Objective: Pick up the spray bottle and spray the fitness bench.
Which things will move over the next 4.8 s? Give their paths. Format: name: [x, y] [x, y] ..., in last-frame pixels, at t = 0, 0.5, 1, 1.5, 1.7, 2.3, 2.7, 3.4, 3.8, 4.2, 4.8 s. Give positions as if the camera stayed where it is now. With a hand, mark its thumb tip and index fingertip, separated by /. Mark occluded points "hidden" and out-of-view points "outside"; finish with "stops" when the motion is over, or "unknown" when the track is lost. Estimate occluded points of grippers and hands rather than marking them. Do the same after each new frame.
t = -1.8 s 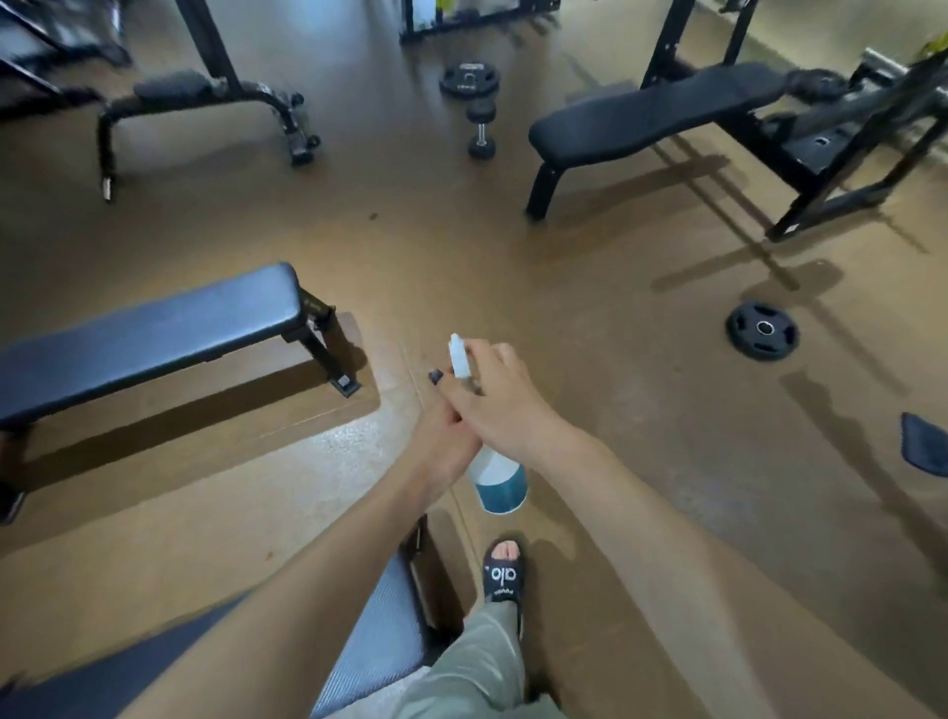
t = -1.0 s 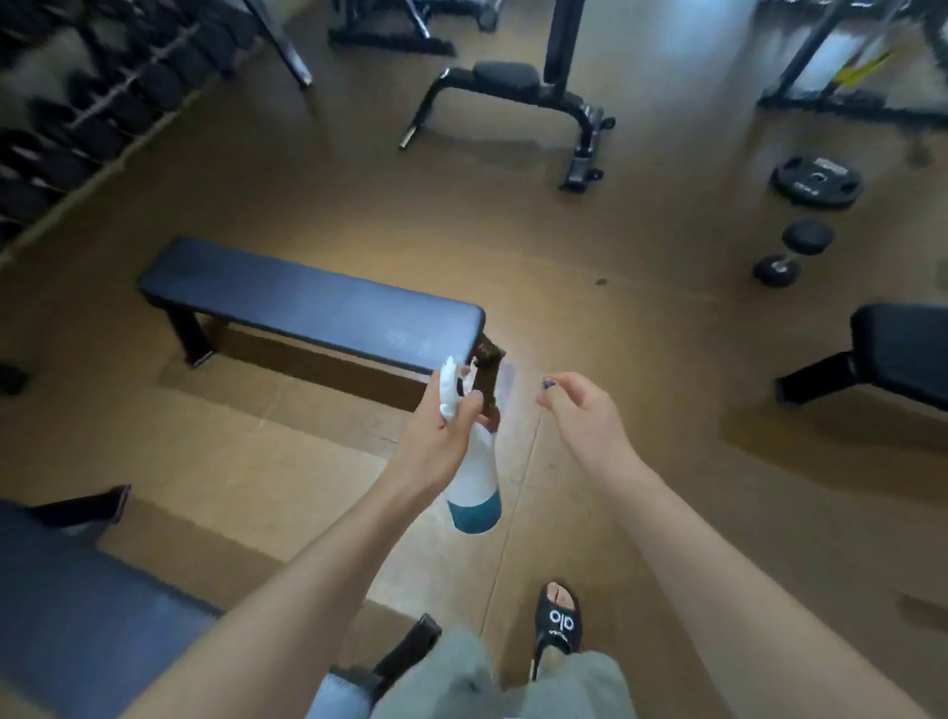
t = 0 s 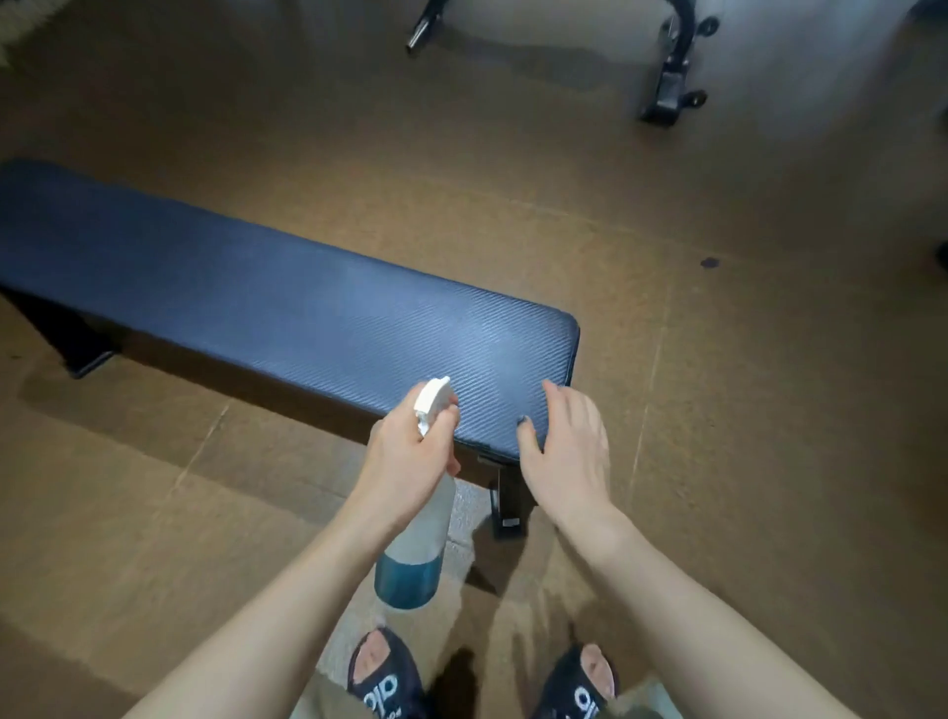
white spray bottle with teal label: [416, 526] [446, 500] [459, 495] [353, 481] [309, 468] [199, 445] [161, 419] [111, 407] [101, 382] [50, 366] outside
left hand: [448, 404]/[460, 413] [466, 412]/[470, 431] [443, 396]/[458, 420] [332, 388]/[352, 410] [275, 378]/[304, 402] [179, 353]/[209, 382] [125, 326]/[163, 355] [38, 326]/[82, 354] [17, 305]/[59, 329] outside/[4, 311] outside
right hand: [527, 416]/[549, 385] [543, 401]/[550, 379] [545, 407]/[550, 384] [503, 407]/[515, 386] [360, 414]/[368, 388] [321, 398]/[323, 377] [238, 377]/[241, 362] [185, 348]/[164, 337] [184, 344]/[167, 334] [135, 339]/[128, 329] outside

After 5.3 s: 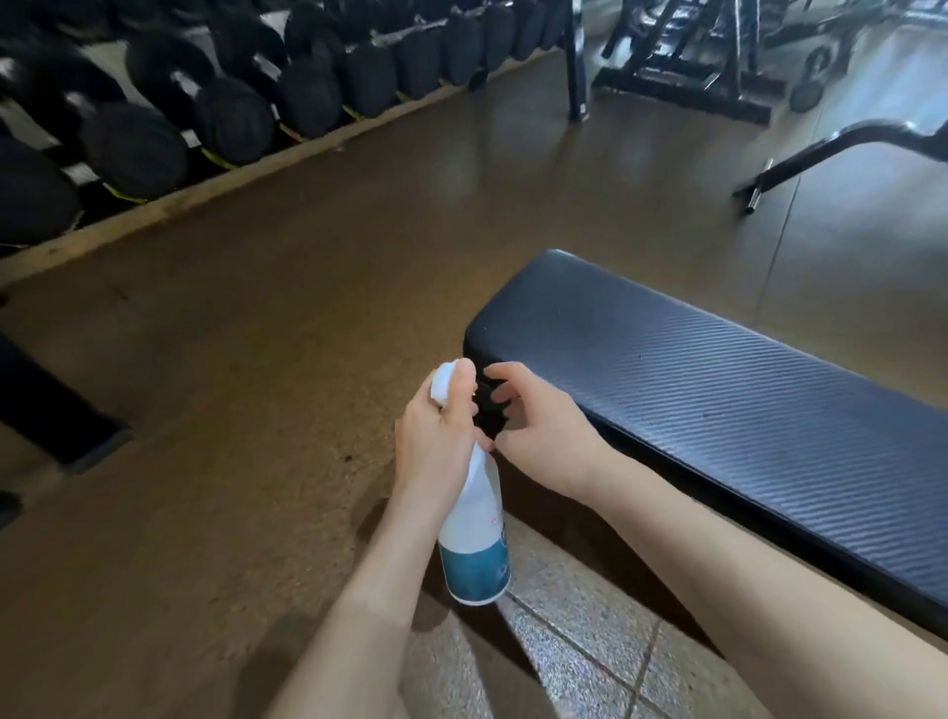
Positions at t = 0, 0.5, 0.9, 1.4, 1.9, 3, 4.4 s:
white spray bottle with teal label: [471, 507] [453, 379] [319, 136] hidden hidden hidden hidden
left hand: [460, 361]/[473, 384] [417, 231]/[443, 269] outside/[301, 10] unknown
right hand: [490, 431]/[485, 367] [412, 357]/[407, 300] [245, 94]/[246, 73] unknown

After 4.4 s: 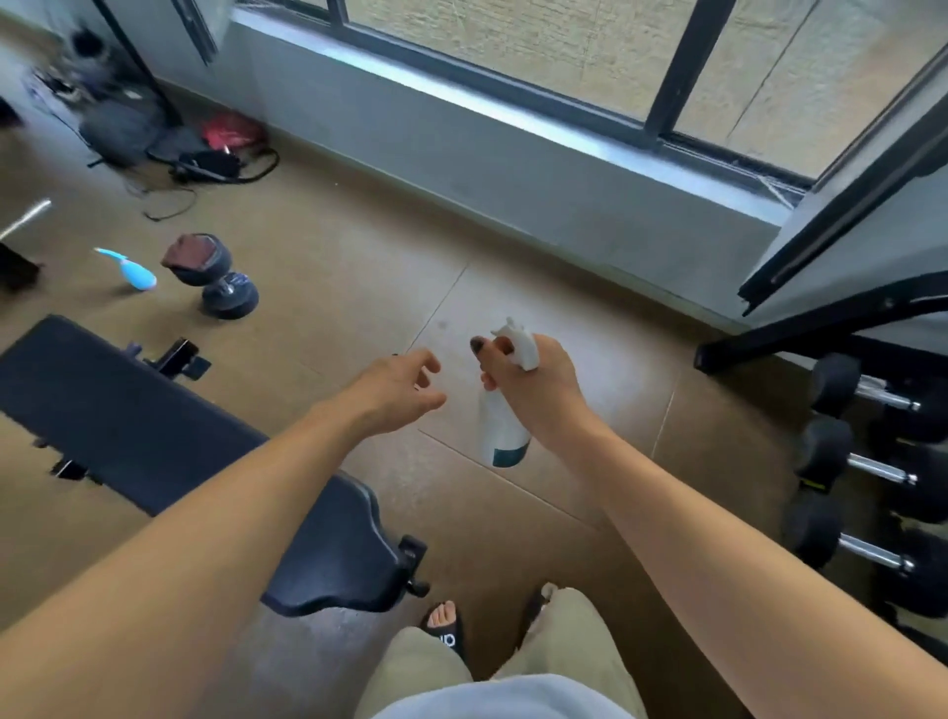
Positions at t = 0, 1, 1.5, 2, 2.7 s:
white spray bottle with teal label: [505, 412] [293, 145] [189, 106] [190, 189] [237, 293]
left hand: [448, 392]/[440, 370] [265, 178]/[253, 176] [167, 129]/[159, 134] [182, 206]/[176, 211] [231, 291]/[222, 295]
right hand: [480, 334]/[486, 366] [262, 116]/[278, 140] [170, 97]/[190, 100] [175, 183]/[192, 194] [231, 291]/[235, 291]

